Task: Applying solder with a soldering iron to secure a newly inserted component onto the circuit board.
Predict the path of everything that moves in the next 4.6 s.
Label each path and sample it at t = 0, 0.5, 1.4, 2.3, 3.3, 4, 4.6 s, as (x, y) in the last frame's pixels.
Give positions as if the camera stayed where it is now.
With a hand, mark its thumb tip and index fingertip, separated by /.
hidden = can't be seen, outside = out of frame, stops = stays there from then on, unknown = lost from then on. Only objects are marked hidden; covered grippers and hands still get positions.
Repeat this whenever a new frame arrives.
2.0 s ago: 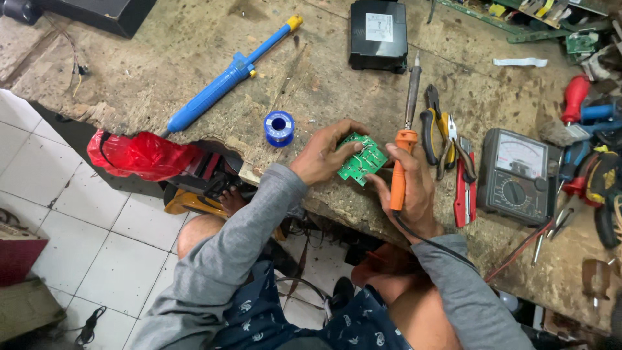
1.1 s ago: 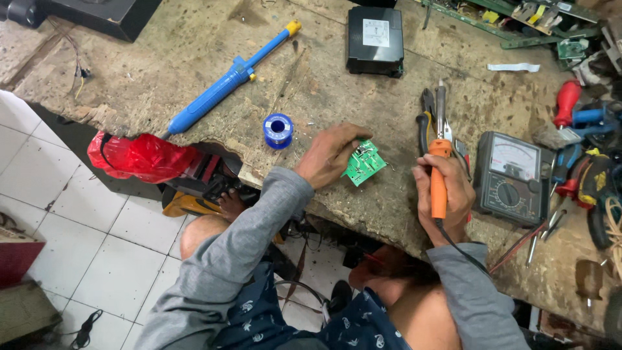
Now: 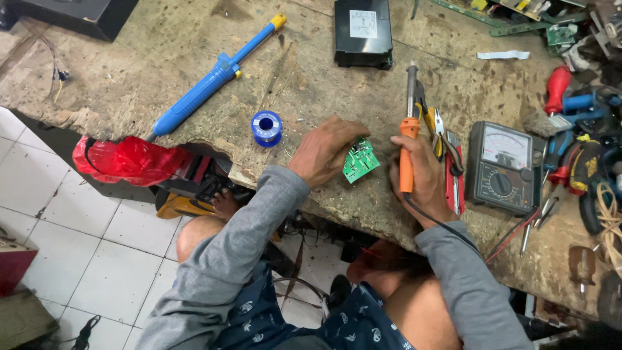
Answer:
orange-handled soldering iron: (409, 128) (388, 121) (403, 127) (392, 120) (385, 121) (382, 122) (383, 117)
left hand: (353, 139)/(369, 133) (366, 149)/(366, 148) (355, 147)/(352, 147) (355, 153)/(359, 143) (353, 162)/(360, 145) (354, 161)/(362, 151) (354, 162)/(359, 155)
right hand: (396, 160)/(393, 138) (377, 155)/(372, 136) (373, 160)/(390, 136) (376, 150)/(375, 135) (380, 161)/(369, 136) (383, 161)/(366, 140) (381, 159)/(367, 133)

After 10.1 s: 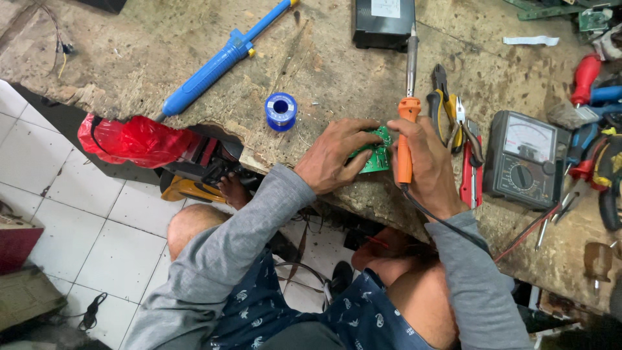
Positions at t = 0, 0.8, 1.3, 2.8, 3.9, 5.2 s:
orange-handled soldering iron: (409, 108) (411, 109) (430, 115) (412, 112) (429, 130) (453, 227)
left hand: (373, 152)/(383, 140) (371, 153)/(387, 143) (369, 153)/(384, 149) (373, 153)/(382, 139) (374, 149)/(387, 126) (391, 147)/(396, 140)
right hand: (397, 145)/(389, 124) (397, 146)/(393, 123) (405, 146)/(416, 125) (400, 146)/(397, 125) (394, 160)/(416, 137) (472, 247)/(470, 232)

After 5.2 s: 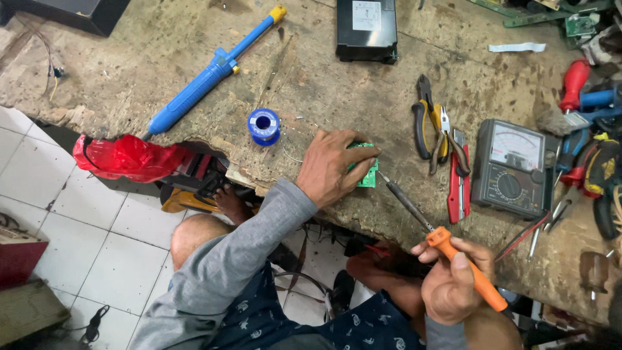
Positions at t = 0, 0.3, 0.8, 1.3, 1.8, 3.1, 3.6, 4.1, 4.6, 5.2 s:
orange-handled soldering iron: (438, 238) (437, 234) (432, 235) (415, 242) (404, 246) (436, 249) (460, 241) (437, 203) (425, 213) (452, 217)
left hand: (373, 159)/(379, 151) (372, 160)/(380, 153) (371, 159)/(380, 151) (369, 161)/(379, 151) (371, 162)/(380, 152) (370, 160)/(377, 152) (359, 161)/(368, 136) (356, 201)/(362, 150) (352, 205)/(357, 169) (355, 202)/(356, 166)
right hand: (458, 259)/(456, 244) (453, 256)/(453, 241) (447, 258)/(448, 242) (419, 268)/(424, 256) (400, 272)/(404, 263) (442, 277)/(454, 261) (465, 269)/(479, 246) (437, 233)/(444, 212) (430, 240)/(441, 221) (471, 237)/(475, 220)

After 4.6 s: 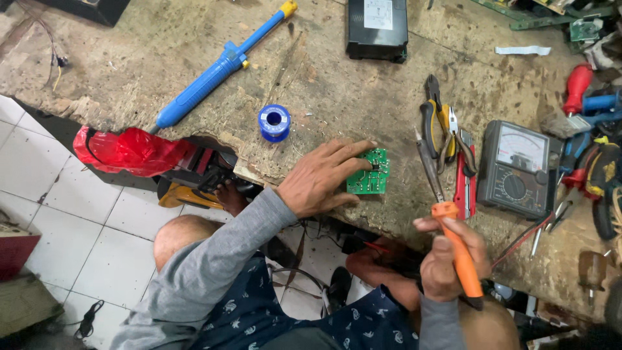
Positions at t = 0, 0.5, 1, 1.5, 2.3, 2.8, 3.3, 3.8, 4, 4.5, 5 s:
small green circuit board: (367, 171) (367, 168) (366, 163) (362, 156) (365, 142) (365, 141) (366, 139) (367, 142) (370, 144) (373, 143) (376, 143)
orange-handled soldering iron: (444, 212) (470, 216) outside outside outside hidden hidden hidden hidden hidden hidden
red utility knife: (465, 179) (465, 179) (465, 179) (465, 179) (465, 179) (460, 179) (476, 140) (419, 133) (427, 146) (442, 145) (443, 144)
left hand: (362, 203)/(368, 167) (366, 200)/(367, 164) (373, 164)/(371, 134) (367, 141)/(367, 129) (364, 125)/(359, 117) (362, 126)/(362, 116) (365, 124)/(368, 116) (369, 127)/(375, 113) (374, 125)/(385, 110) (379, 128)/(387, 114) (381, 124)/(391, 110)
right hand: (440, 238)/(451, 220) (481, 236)/(484, 219) unknown

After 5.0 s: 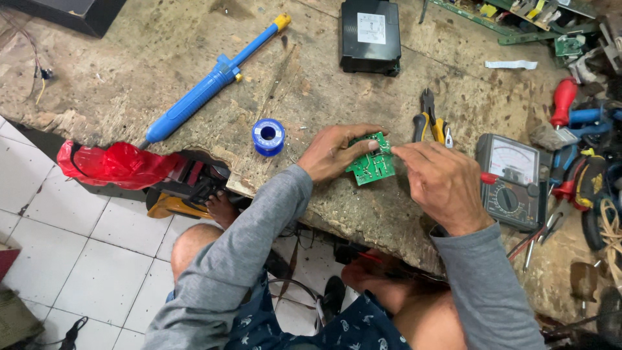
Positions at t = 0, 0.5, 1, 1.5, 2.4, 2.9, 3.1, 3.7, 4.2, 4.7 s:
red utility knife: (439, 163) (441, 159) (443, 154) (445, 166) (422, 186) (422, 183) (423, 182) (430, 180) (435, 176) (434, 188)
left hand: (376, 141)/(386, 126) (380, 142)/(390, 129) (381, 142)/(390, 129) (375, 137)/(382, 124) (366, 137)/(371, 124) (365, 138)/(371, 125) (365, 138)/(371, 124) (366, 139)/(373, 126) (375, 152)/(376, 121) (385, 188)/(383, 157)
right hand: (408, 160)/(395, 153) (409, 157)/(394, 153) (414, 156)/(397, 154) (412, 155)/(400, 146) (387, 160)/(381, 151) (388, 160)/(380, 151) (387, 160)/(380, 151) (395, 156)/(387, 149) (400, 156)/(393, 145) (408, 172)/(403, 158)

